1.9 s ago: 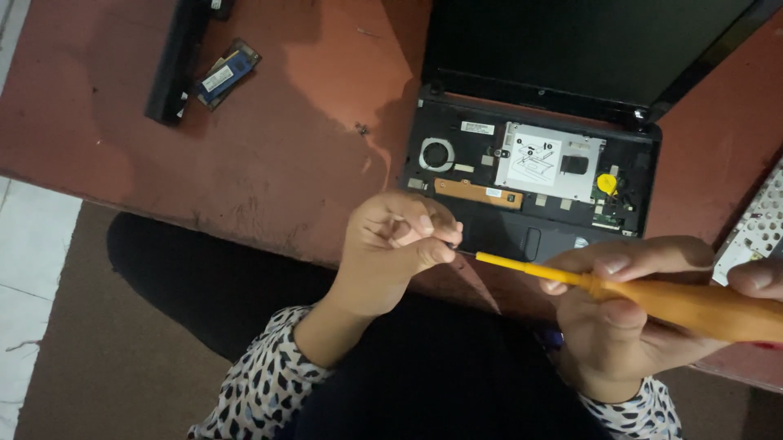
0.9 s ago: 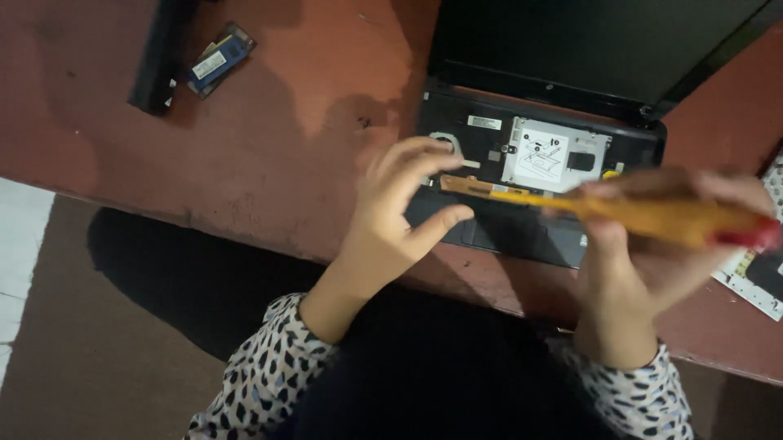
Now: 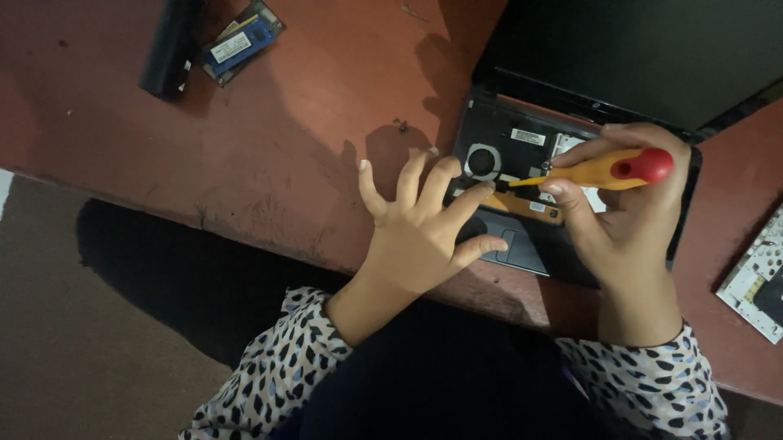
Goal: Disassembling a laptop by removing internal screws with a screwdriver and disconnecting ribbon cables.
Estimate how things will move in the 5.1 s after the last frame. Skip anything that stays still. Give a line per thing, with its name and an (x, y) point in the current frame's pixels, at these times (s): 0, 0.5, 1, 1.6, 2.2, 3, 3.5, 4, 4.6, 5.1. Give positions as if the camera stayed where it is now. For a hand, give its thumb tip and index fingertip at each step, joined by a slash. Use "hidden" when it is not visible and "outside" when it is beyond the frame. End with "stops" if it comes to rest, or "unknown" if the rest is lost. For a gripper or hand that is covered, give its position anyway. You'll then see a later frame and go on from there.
right hand: (548, 181)/(611, 143) (562, 179)/(581, 149) (524, 187)/(577, 152) (552, 195)/(607, 123) (568, 177)/(625, 109) (563, 186)/(612, 119) (533, 159)/(611, 124) (534, 176)/(621, 128) (554, 183)/(615, 136) (540, 183)/(615, 138)

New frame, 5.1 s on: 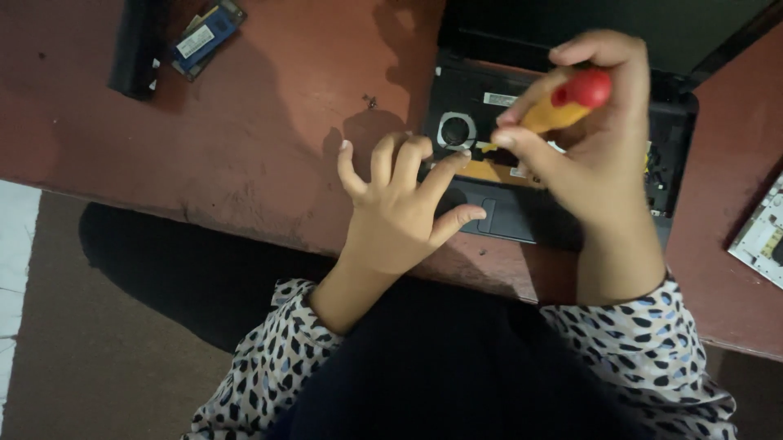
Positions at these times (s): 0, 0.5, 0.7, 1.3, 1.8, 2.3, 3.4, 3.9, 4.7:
yellow screwdriver with red cap: (551, 114) (555, 111) (549, 95) (544, 114) (548, 109) (558, 108) (546, 112) (549, 97) (549, 111)
right hand: (496, 130)/(564, 64) (504, 111)/(572, 65) (492, 109)/(564, 58) (493, 115)/(547, 75) (510, 135)/(571, 56) (518, 125)/(577, 55) (499, 123)/(577, 82) (520, 121)/(581, 38) (503, 124)/(565, 54)

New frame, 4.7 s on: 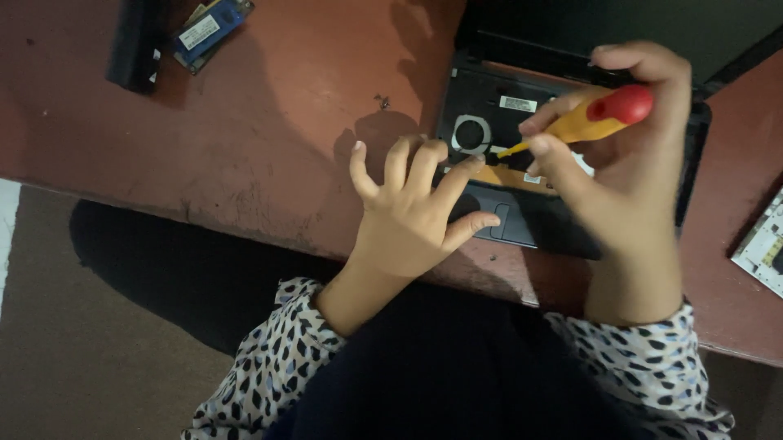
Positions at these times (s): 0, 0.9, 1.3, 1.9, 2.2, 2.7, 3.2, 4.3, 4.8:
yellow screwdriver with red cap: (579, 125) (584, 100) (571, 121) (554, 107) (643, 132) (760, 211) (753, 232) (745, 237) (747, 235)
left hand: (502, 215)/(468, 162) (499, 215)/(450, 140) (501, 212)/(450, 141) (494, 212)/(454, 140) (377, 116)/(387, 78) (364, 101)/(371, 110) (355, 106)/(371, 101) (365, 109)/(383, 113) (382, 109)/(388, 110)
right hand: (529, 135)/(600, 68) (528, 113)/(622, 55) (542, 147)/(609, 77) (504, 130)/(596, 107) (599, 132)/(710, 105) (722, 203)/outside (716, 218)/outside (705, 223)/outside (710, 221)/outside

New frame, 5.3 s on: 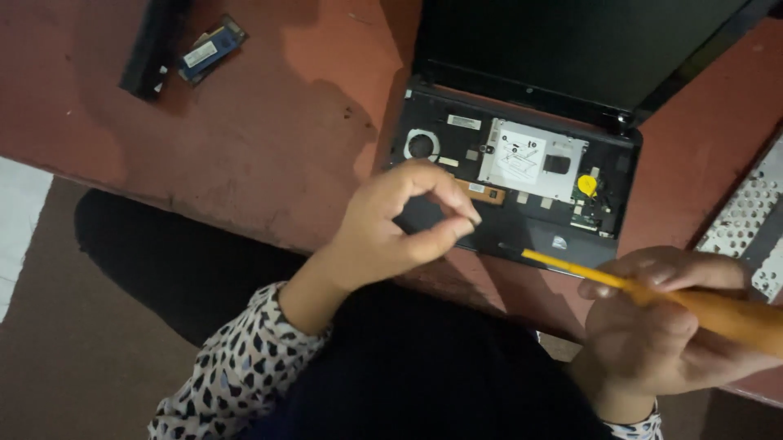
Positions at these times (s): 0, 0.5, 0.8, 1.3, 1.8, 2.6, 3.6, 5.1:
yellow screwdriver with red cap: (691, 308) (688, 309) (679, 305) (680, 289) (651, 316) (628, 187) (576, 176) (595, 176)
tiny dark screw: (475, 225) (491, 241) (489, 240) (490, 242) (489, 235) hidden hidden hidden
left hand: (469, 221)/(460, 204) (486, 244)/(471, 227) (485, 240)/(474, 230) (486, 243)/(480, 232) (485, 232)/(482, 235) (511, 270)/(509, 204) (506, 268)/(508, 204) (507, 266)/(519, 200)
right hand: (676, 308)/(763, 298) (668, 313)/outside (661, 305)/(752, 297) (660, 287)/(728, 272) (680, 324)/(655, 291) (591, 184)/(665, 164) (554, 191)/(588, 141) (550, 176)/(632, 144)

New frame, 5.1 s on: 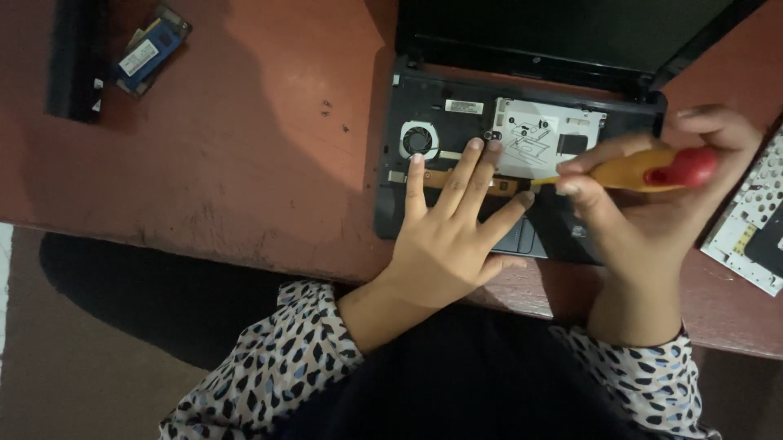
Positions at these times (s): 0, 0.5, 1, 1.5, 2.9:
yellow screwdriver with red cap: (628, 172) (617, 170) (614, 172) (602, 174) (611, 167)
left hand: (520, 260)/(530, 192) (517, 262)/(528, 195) (514, 261)/(531, 192) (515, 263)/(529, 193) (539, 246)/(568, 225)
right hand: (570, 172)/(677, 134) (557, 175)/(647, 131) (573, 181)/(671, 123) (545, 164)/(636, 133) (569, 188)/(656, 130)

